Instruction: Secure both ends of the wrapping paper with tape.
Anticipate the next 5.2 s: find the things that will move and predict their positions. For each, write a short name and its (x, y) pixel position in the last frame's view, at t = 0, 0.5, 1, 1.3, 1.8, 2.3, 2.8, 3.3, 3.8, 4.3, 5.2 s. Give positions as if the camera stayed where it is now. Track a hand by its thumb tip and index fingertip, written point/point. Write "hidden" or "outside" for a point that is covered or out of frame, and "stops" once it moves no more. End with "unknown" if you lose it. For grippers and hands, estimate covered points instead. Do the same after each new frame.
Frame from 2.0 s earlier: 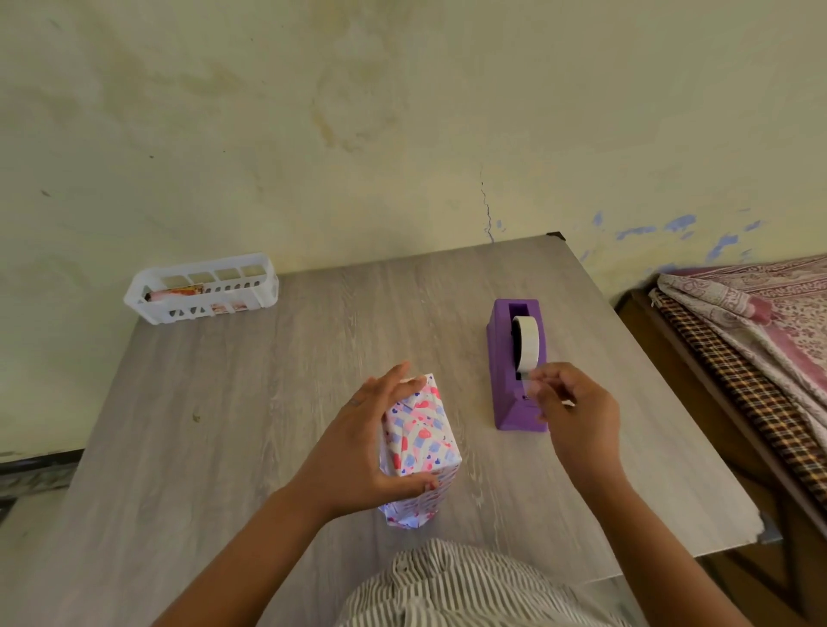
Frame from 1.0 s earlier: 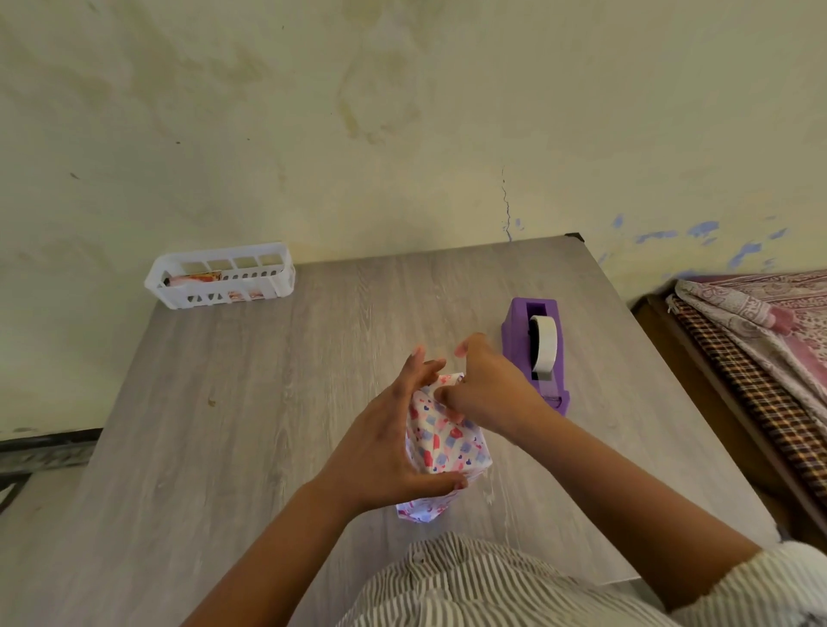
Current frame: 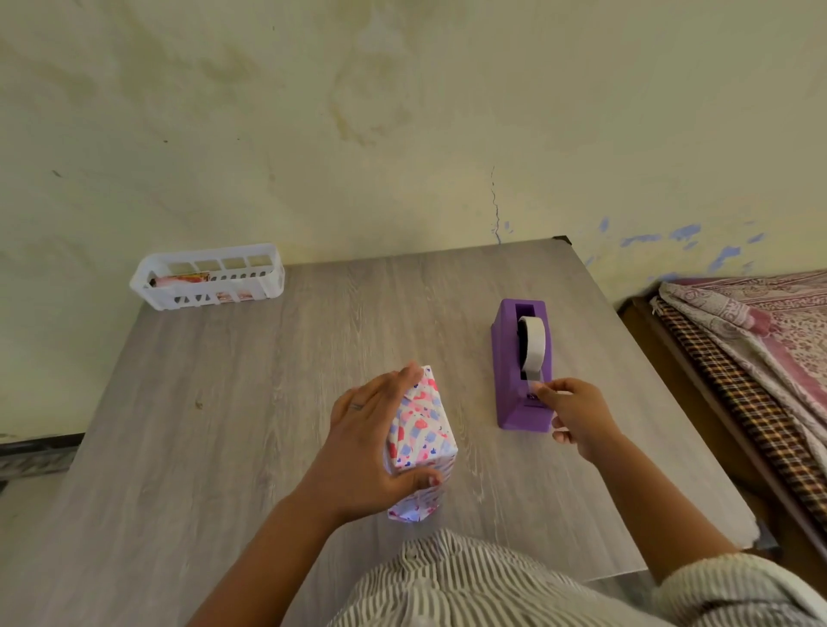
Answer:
box wrapped in heart-patterned paper: (420, 442) (436, 444) (435, 443) (433, 443) (437, 442) (433, 441) (432, 441) (431, 441) (425, 441) (436, 441) (433, 423)
strip of clear tape: hidden hidden (548, 386) (542, 398) (544, 398) (562, 419) (439, 374) (430, 381) hidden hidden hidden
left hand: (447, 471)/(416, 366) (472, 468)/(440, 371) (470, 461)/(438, 373) (468, 459)/(433, 374) (470, 455)/(436, 373) (467, 455)/(430, 372) (469, 466)/(409, 351) (471, 467)/(413, 355) (461, 458)/(407, 356) (462, 475)/(398, 369) (465, 459)/(399, 381)
right hand: (532, 383)/(535, 399) (535, 390)/(537, 389) (544, 388)/(551, 385) (540, 405)/(538, 397) (542, 406)/(542, 411) (564, 423)/(560, 423) (434, 371)/(456, 304) (421, 378)/(441, 361) (440, 414)/(446, 431) (547, 378)/(554, 391) (535, 409)/(539, 410)

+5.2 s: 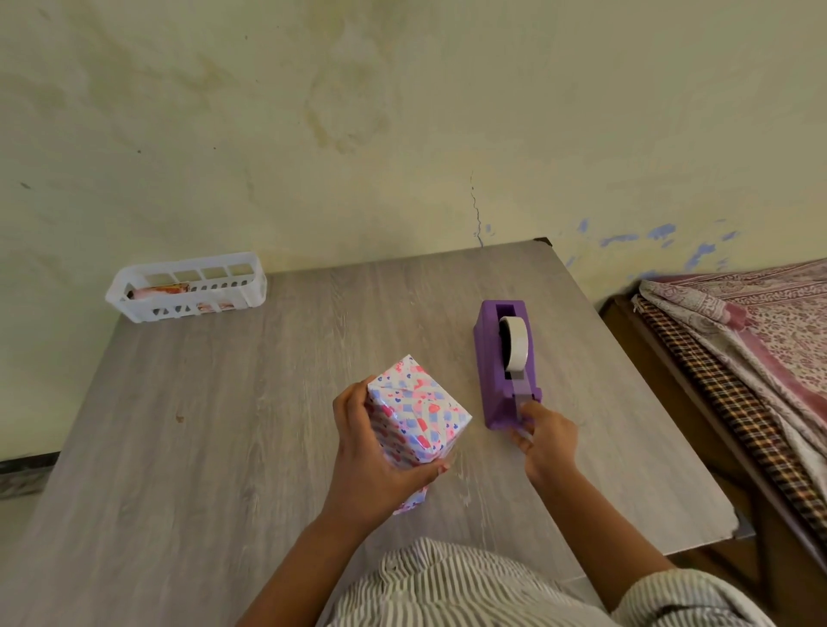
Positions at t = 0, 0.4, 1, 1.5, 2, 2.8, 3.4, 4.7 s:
box wrapped in heart-patterned paper: (415, 428) (417, 426) (418, 426) (428, 424) (425, 421) (412, 394) (410, 413) (412, 403)
strip of clear tape: (522, 398) (523, 400) (468, 396) (406, 390) (416, 396) hidden hidden hidden
left hand: (447, 463)/(381, 387) (448, 461)/(385, 385) (452, 464)/(386, 385) (453, 438)/(395, 370) (456, 466)/(392, 384) (354, 418)/(297, 401) (404, 409)/(361, 373) (354, 372)/(359, 390)
right hand: (519, 409)/(522, 410) (519, 410)/(516, 414) (463, 376)/(467, 326) (403, 382)/(408, 338) (407, 387)/(439, 370) (468, 367)/(480, 364) (410, 461)/(430, 366) (404, 433)/(418, 386)

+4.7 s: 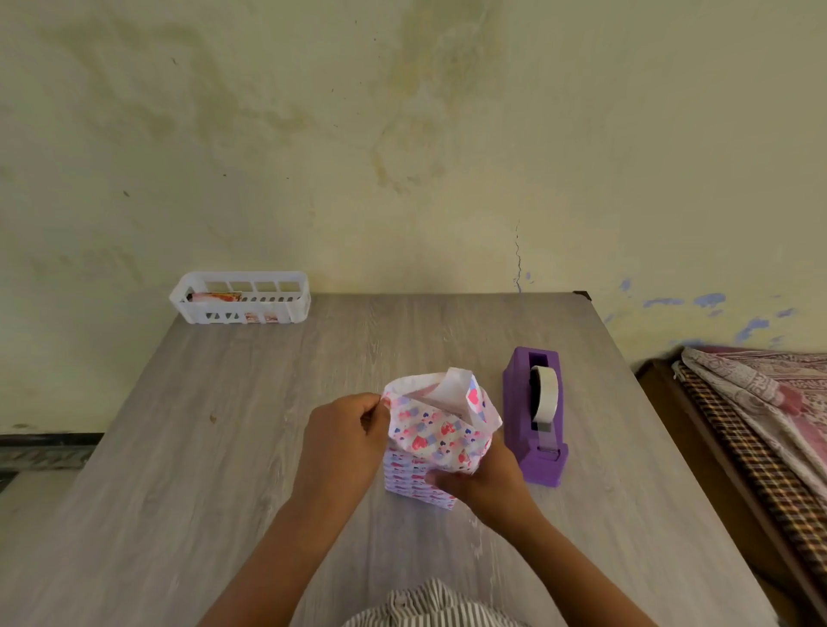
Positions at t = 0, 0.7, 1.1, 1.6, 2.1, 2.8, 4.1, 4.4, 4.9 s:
box wrapped in heart-patterned paper: (437, 440) (432, 452) (425, 469) (425, 456) (427, 456) (441, 439) (431, 431) stops
left hand: (386, 400)/(387, 418) (422, 376)/(426, 378) (480, 404)/(490, 414) (456, 380)/(450, 331) (423, 433)/(383, 390) (438, 452)/(445, 418) (448, 497)/(434, 417) (436, 501)/(428, 422) (431, 497)/(428, 420)
right hand: (424, 469)/(444, 423) (433, 489)/(439, 437) (429, 495)/(431, 440) (430, 494)/(428, 428) (437, 447)/(440, 420) (468, 406)/(458, 416) (543, 439)/(541, 444) (538, 438)/(539, 437) (543, 459)/(547, 454)

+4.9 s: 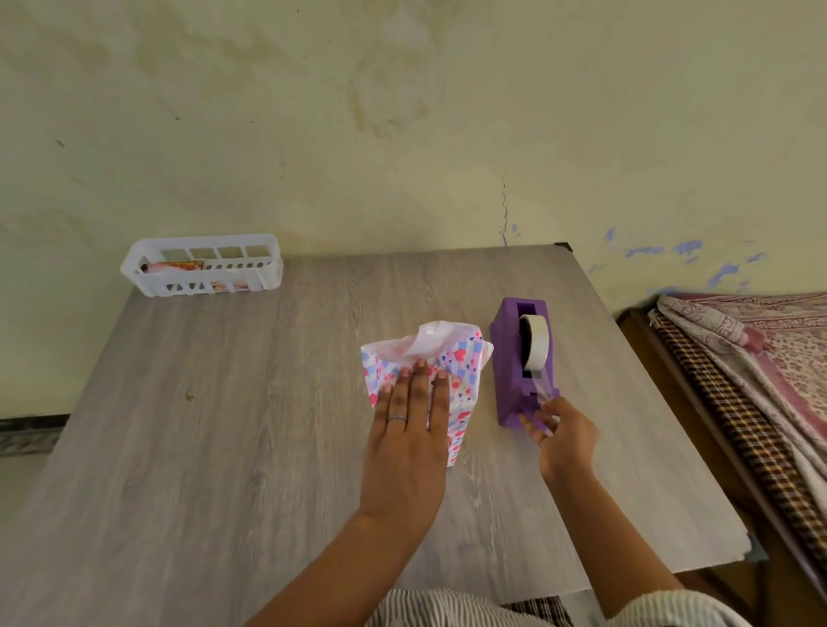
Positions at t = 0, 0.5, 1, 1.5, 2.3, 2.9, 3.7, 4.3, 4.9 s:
strip of clear tape: (544, 392) (546, 405) (515, 367) (411, 359) (412, 350) (419, 350) hidden hidden hidden
left hand: (433, 451)/(428, 376) (431, 452)/(427, 377) (436, 475)/(427, 390) (427, 511)/(425, 400) (435, 495)/(425, 393) (438, 435)/(427, 350) (425, 510)/(423, 412) (440, 436)/(437, 354) (440, 477)/(426, 379)
right hand: (539, 407)/(544, 402) (548, 409)/(544, 418) (518, 371)/(507, 366) (440, 343)/(422, 350) (449, 338)/(425, 340) (437, 341)/(429, 339) (449, 360)/(441, 344) (441, 343)/(465, 304) (467, 349)/(452, 331)

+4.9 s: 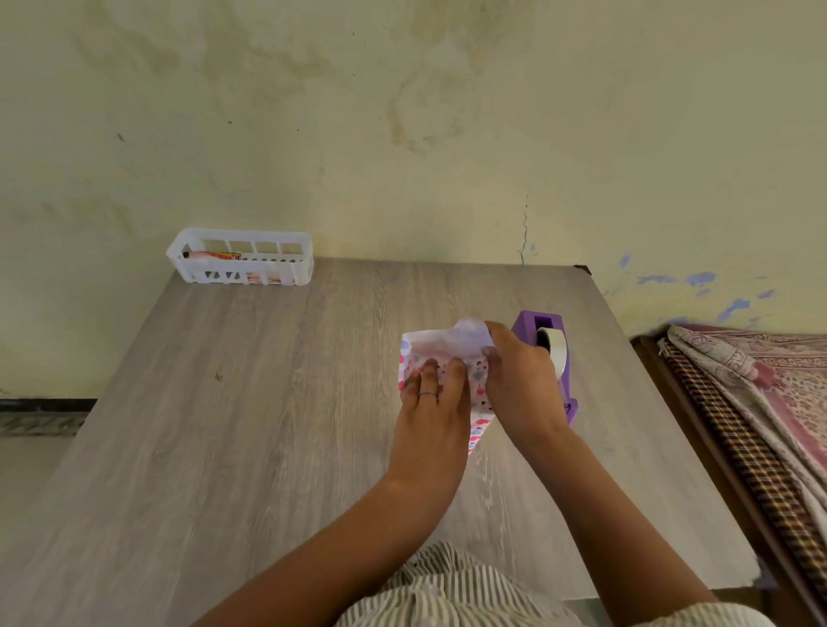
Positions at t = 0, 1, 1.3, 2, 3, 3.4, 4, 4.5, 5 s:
box wrapped in heart-patterned paper: (451, 384) (455, 393) (461, 391) (465, 400) (465, 400) (467, 400) (464, 408) (463, 422) (463, 415)
left hand: (457, 473)/(449, 376) (448, 425)/(445, 396) (464, 435)/(452, 378) (470, 340)/(466, 332) (458, 361)/(450, 353) (475, 357)/(451, 340) (462, 359)/(458, 346) (464, 374)/(457, 373) (471, 399)/(457, 400)
right hand: (493, 348)/(478, 331) (487, 369)/(474, 351) (489, 336)/(493, 328) (501, 349)/(494, 345) (478, 361)/(481, 334) (487, 355)/(498, 344) (477, 363)/(470, 336) (462, 446)/(465, 380) (466, 426)/(470, 394)

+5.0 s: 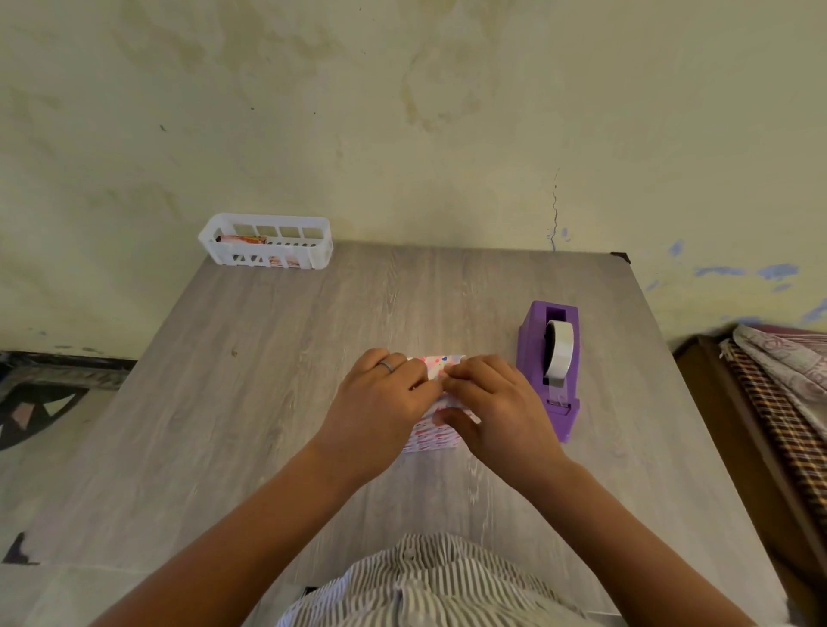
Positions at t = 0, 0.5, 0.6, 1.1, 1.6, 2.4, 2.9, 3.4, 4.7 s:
box wrapped in heart-patterned paper: (434, 403) (423, 400) (422, 398) (425, 396) (429, 392) (439, 396) (438, 396) (436, 397) (435, 384)
strip of clear tape: hidden hidden hidden hidden hidden hidden (573, 407) (582, 428) (428, 389)
left hand: (438, 389)/(427, 388) (401, 373)/(405, 344) (383, 368)/(396, 364) (408, 403)/(418, 375) (408, 395)/(423, 370) (409, 407)/(428, 383) (408, 402)/(428, 375) (407, 404)/(422, 375) (415, 424)/(418, 352)
right hand: (440, 416)/(447, 384) (441, 409)/(447, 387) (442, 410)/(448, 387) (450, 397)/(448, 377) (466, 385)/(470, 362) (555, 390)/(558, 389) (568, 412)/(569, 403) (584, 432)/(577, 435) (428, 384)/(482, 364)

